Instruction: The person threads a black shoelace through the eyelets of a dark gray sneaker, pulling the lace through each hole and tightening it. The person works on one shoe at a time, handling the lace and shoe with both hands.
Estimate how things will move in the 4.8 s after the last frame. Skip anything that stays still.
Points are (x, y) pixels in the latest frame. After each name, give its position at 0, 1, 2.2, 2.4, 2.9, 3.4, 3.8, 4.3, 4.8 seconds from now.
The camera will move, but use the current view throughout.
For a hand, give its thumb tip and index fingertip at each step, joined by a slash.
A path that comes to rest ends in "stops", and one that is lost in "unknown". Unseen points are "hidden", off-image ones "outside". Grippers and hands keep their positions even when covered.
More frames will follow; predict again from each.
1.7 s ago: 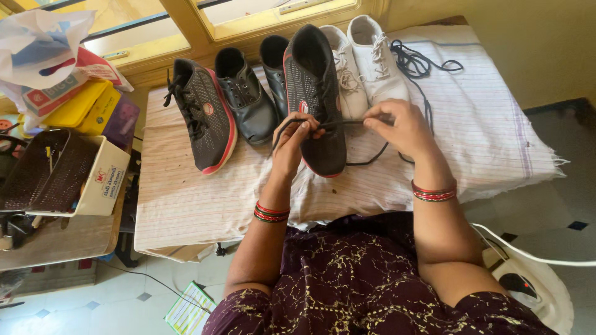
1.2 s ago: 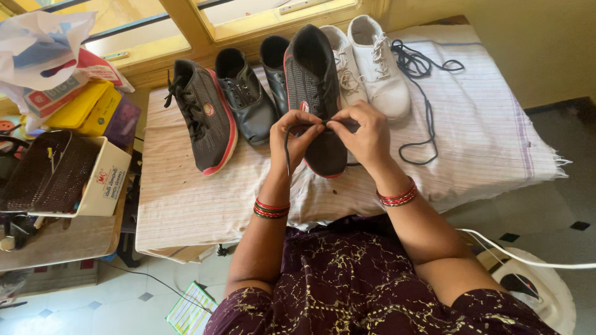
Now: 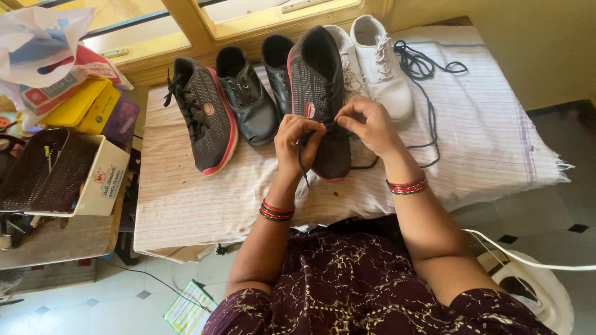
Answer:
dark gray sneaker with red sole: (319, 97) (312, 109) (312, 113) (311, 114) (317, 116) (317, 77) (318, 69) (315, 71) (319, 66)
black shoelace: (328, 125) (306, 132) (298, 167) (298, 171) (303, 157) (317, 134) (314, 101) (312, 108) (319, 114)
left hand: (321, 129)/(319, 129) (300, 135)/(293, 132) (287, 172)/(295, 162) (294, 177)/(295, 164) (291, 159)/(294, 154) (312, 141)/(310, 131) (305, 103)/(303, 110) (312, 117)/(295, 124) (313, 121)/(318, 117)
right hand: (338, 122)/(338, 120) (344, 126)/(347, 117) (297, 173)/(309, 164) (302, 170)/(309, 164) (312, 172)/(319, 169) (322, 145)/(327, 137) (325, 116)/(327, 111) (330, 118)/(333, 114) (331, 119)/(332, 113)

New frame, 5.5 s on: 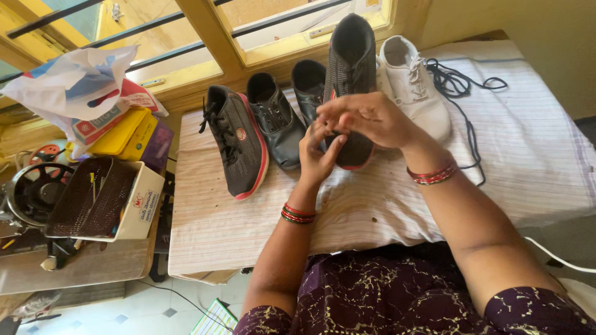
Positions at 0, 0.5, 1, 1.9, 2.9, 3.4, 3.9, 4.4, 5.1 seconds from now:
left hand: (340, 136)/(339, 131) (337, 136)/(337, 134) (335, 133)/(334, 129) (337, 140)/(329, 131) (328, 133)/(330, 132) (334, 134)/(334, 135) (334, 130)/(333, 127) (333, 130)/(328, 127) (331, 128)/(326, 125)
right hand: (342, 124)/(322, 113) (344, 128)/(334, 120) (341, 130)/(353, 130) (341, 136)/(350, 134) (341, 135)/(342, 134) (340, 128)/(337, 124) (362, 113)/(363, 113) (368, 114)/(364, 110) (345, 127)/(344, 122)

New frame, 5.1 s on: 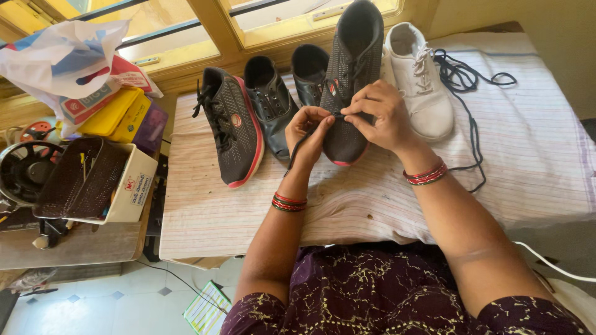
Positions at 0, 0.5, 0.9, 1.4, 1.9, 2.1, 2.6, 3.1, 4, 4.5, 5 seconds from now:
left hand: (332, 117)/(327, 114) (322, 122)/(317, 118) (332, 129)/(330, 124) (328, 119)/(324, 120) (343, 130)/(337, 128) (346, 133)/(339, 131) (339, 125)/(336, 123) (338, 121)/(337, 109) (342, 122)/(336, 116) stops
right hand: (347, 118)/(346, 113) (347, 117)/(347, 111) (358, 108)/(355, 97) (352, 114)/(354, 110) (358, 102)/(360, 95) (345, 117)/(342, 113) (351, 110)/(354, 109) (370, 108)/(365, 105) (351, 115)/(352, 109) (350, 125)/(346, 117) (348, 119)/(341, 97)

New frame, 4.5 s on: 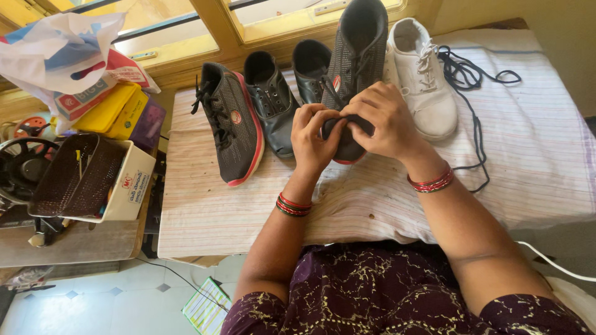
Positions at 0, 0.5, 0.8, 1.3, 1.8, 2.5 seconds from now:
right hand: (351, 123)/(347, 114) (348, 117)/(342, 94) (348, 121)/(370, 116) (350, 120)/(356, 115) (355, 115)/(355, 111) (352, 118)/(345, 114)

